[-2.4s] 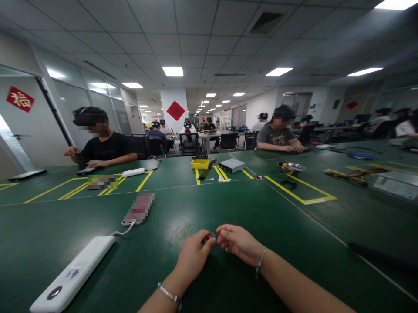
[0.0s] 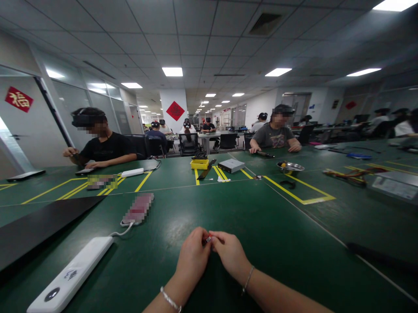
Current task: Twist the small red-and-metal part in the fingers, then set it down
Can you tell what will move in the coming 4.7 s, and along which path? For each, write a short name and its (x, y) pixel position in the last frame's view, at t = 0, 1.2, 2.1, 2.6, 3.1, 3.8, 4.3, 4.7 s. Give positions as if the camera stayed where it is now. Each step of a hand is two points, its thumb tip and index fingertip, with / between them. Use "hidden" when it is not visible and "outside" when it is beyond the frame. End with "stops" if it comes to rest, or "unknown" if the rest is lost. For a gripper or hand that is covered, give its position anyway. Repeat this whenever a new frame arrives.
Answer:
small metal and dark plastic part: (209, 239) (207, 235) hidden hidden (308, 220) hidden hidden hidden
small red plastic cap: (210, 237) (210, 234) hidden hidden (305, 218) stops
left hand: (207, 241)/(208, 242) (206, 238)/(206, 241) (203, 238)/(198, 225) (202, 240)/(200, 230) (205, 242)/(203, 230) (207, 245)/(208, 234) stops
right hand: (211, 237)/(205, 233) (212, 233)/(206, 232) (281, 204)/(278, 204) (307, 216)/(304, 216) (244, 215)/(240, 209) (295, 213)/(307, 214) (303, 217)/(302, 217) (264, 212)/(262, 215)

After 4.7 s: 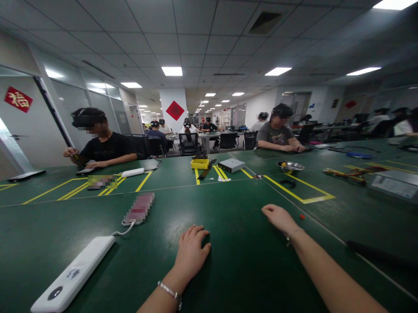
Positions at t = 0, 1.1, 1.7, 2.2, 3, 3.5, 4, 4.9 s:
small red plastic cap: (302, 217) hidden hidden hidden (216, 230) (213, 232) (212, 233) (218, 227)
left hand: (208, 244)/(209, 233) (208, 236)/(210, 237) (209, 234)/(209, 237) (209, 238)/(209, 238) (208, 233)/(211, 235) (209, 238)/(212, 234) (208, 239)/(212, 237) (212, 242)/(210, 228)
right hand: (265, 211)/(262, 214) (286, 210)/(289, 206) (293, 214)/(292, 212) (287, 222)/(283, 224) (216, 228)/(218, 232) (212, 235)/(213, 233) (214, 230)/(211, 231) (220, 224)/(218, 222)

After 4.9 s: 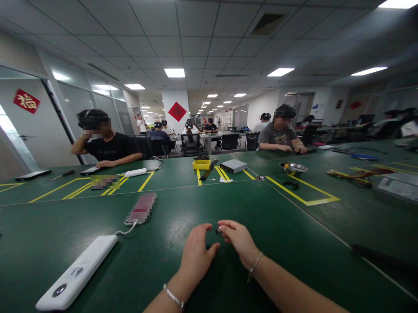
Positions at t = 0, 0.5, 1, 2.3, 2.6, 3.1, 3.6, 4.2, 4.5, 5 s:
small metal and dark plastic part: (218, 230) hidden hidden hidden hidden hidden (217, 236) (210, 234) stops
small red plastic cap: (220, 228) hidden hidden hidden hidden hidden (308, 220) hidden hidden hidden
left hand: (214, 243)/(212, 229) (205, 237)/(204, 230) (206, 238)/(205, 233) (209, 242)/(211, 234) (209, 243)/(211, 235) (210, 243)/(212, 236) (219, 251)/(216, 237) (211, 237)/(212, 237) stops
right hand: (222, 225)/(219, 223) (305, 212)/(305, 214) (310, 213)/(311, 213) (305, 217)/(306, 220) (310, 218)/(308, 217) (306, 216)/(305, 215) (221, 237)/(217, 235) (295, 216)/(293, 211) (299, 219)/(295, 220) (230, 229)/(228, 227)

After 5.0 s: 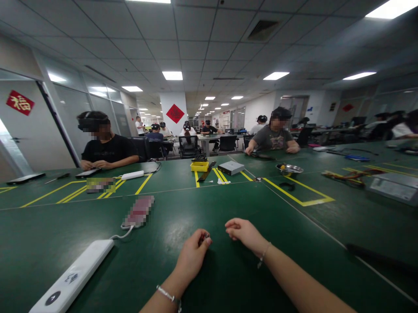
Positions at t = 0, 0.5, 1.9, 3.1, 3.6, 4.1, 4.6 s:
right hand: (228, 231)/(226, 229) (216, 241)/(215, 240) (215, 239)/(215, 238) (215, 234)/(216, 232) (215, 236)/(212, 236) (213, 233)/(207, 233) (209, 241)/(206, 231)

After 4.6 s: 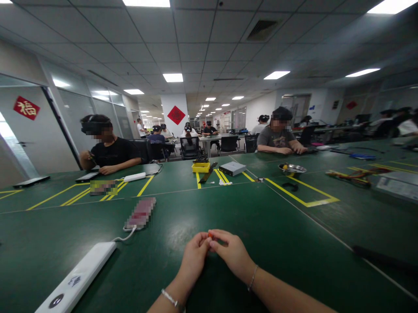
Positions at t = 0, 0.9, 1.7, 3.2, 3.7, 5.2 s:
small metal and dark plastic part: hidden (215, 241) (218, 234) (302, 218) hidden hidden
small red plastic cap: (210, 235) (213, 238) hidden (301, 218) stops
left hand: (213, 239)/(215, 239) (214, 239)/(215, 242) (215, 239)/(217, 240) (211, 245)/(211, 231) (214, 246)/(213, 233) (217, 244)/(220, 245)
right hand: (212, 243)/(208, 233) (214, 248)/(209, 237) (221, 237)/(216, 230) (213, 257)/(207, 237) (298, 215)/(290, 207) (220, 246)/(210, 241)

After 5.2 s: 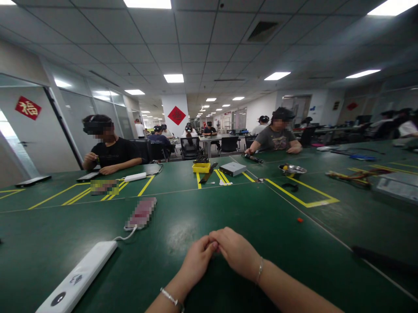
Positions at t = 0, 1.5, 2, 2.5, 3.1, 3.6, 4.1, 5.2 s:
small metal and dark plastic part: hidden (212, 237) (210, 236) (215, 239) (214, 239) (212, 239) hidden (305, 221)
small red plastic cap: (300, 220) (228, 234) (224, 235) (219, 237) (214, 236) (213, 235) hidden (305, 219)
left hand: (216, 243)/(220, 245) (210, 241)/(209, 235) (209, 234)/(212, 239) (215, 244)/(215, 240) (213, 243)/(213, 242) (213, 243)/(213, 240) (201, 234)/(200, 230) (211, 248)/(213, 234)
right hand: (220, 246)/(210, 241) (228, 234)/(228, 235) (224, 235)/(225, 238) (218, 234)/(221, 237) (215, 233)/(211, 236) (214, 237)/(211, 232) (296, 212)/(293, 211) (212, 256)/(206, 239)

